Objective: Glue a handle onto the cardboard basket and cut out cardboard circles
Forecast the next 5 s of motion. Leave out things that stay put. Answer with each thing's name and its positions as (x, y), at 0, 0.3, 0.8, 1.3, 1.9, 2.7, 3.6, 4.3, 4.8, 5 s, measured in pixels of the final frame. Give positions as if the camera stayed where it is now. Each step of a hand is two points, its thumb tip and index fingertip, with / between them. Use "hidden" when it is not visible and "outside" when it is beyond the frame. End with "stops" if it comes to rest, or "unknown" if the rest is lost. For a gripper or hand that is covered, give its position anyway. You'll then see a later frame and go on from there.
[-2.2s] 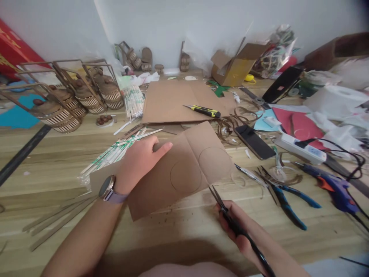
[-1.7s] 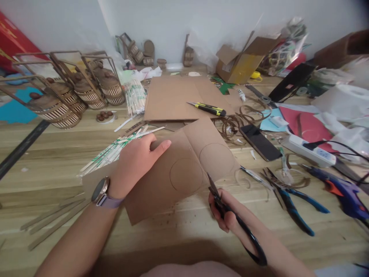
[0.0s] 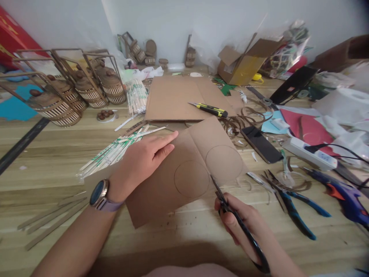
cardboard piece with two drawn circles: (174, 171) (177, 173) (179, 175) (179, 175) (181, 177) stops
black scissors: (232, 215) (235, 215) (237, 216) (237, 216) (238, 216) stops
left hand: (172, 146)/(177, 133) (176, 148)/(180, 136) (178, 150)/(182, 137) (178, 151)/(181, 137) (178, 151)/(182, 138) stops
right hand: (221, 212)/(217, 216) (227, 212)/(216, 215) (231, 211)/(221, 219) (231, 212)/(223, 222) (232, 214)/(219, 219) (230, 214)/(226, 224) (226, 208)/(219, 214) (228, 206)/(225, 220) (228, 208)/(223, 220) (230, 208)/(220, 218)

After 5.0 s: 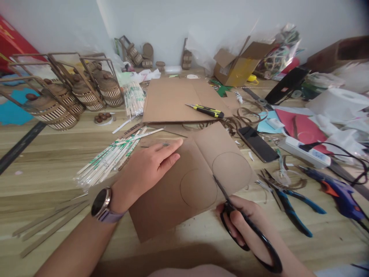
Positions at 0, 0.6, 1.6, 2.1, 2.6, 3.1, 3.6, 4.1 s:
right hand: (227, 208)/(218, 218) (223, 205)/(214, 211) (226, 201)/(224, 218) (223, 203)/(220, 218) (223, 200)/(228, 219) (223, 203)/(230, 227) (221, 202)/(235, 229) (219, 206)/(239, 231)

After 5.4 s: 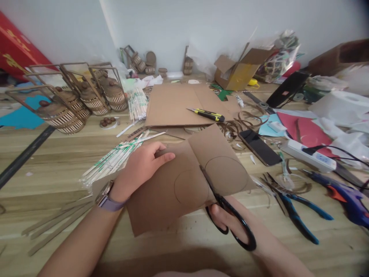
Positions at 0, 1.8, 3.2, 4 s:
cardboard piece with two drawn circles: (174, 178) (167, 158) (168, 149) (160, 187)
black scissors: (222, 206) (221, 214) (209, 205) (242, 172)
left hand: (176, 152)/(165, 156) (155, 141)/(147, 148) (156, 133)/(150, 142) (164, 163)/(159, 162)
right hand: (213, 206)/(219, 220) (233, 242)/(226, 233) (197, 210)/(199, 204) (223, 173)/(225, 168)

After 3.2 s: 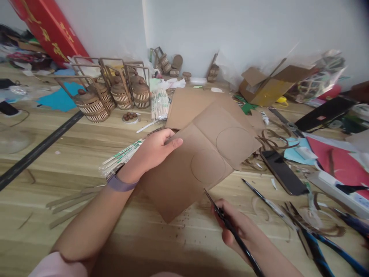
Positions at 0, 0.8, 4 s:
cardboard piece with two drawn circles: (191, 156) (179, 194) (153, 155)
black scissors: (228, 225) (275, 200) (223, 236)
left hand: (182, 139)/(173, 146) (187, 170)/(178, 167) (194, 193)/(197, 203)
right hand: (214, 227)/(213, 219) (251, 195)/(250, 189) (224, 234)/(205, 239)

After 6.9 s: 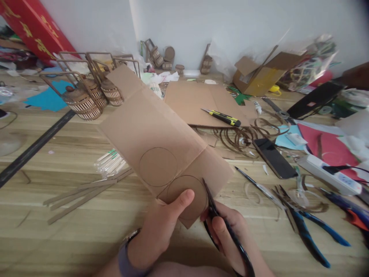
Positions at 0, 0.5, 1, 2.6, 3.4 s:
right hand: (215, 219)/(202, 225) (226, 225)/(209, 230) (226, 225)/(204, 227) (222, 226)/(197, 227) (213, 223)/(202, 232)

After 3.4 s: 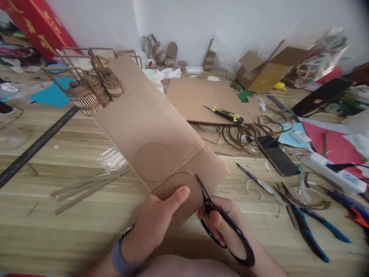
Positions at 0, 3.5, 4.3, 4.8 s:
cardboard piece with two drawn circles: hidden (172, 145) (162, 140) (167, 148)
black scissors: (216, 215) hidden (257, 227) (253, 228)

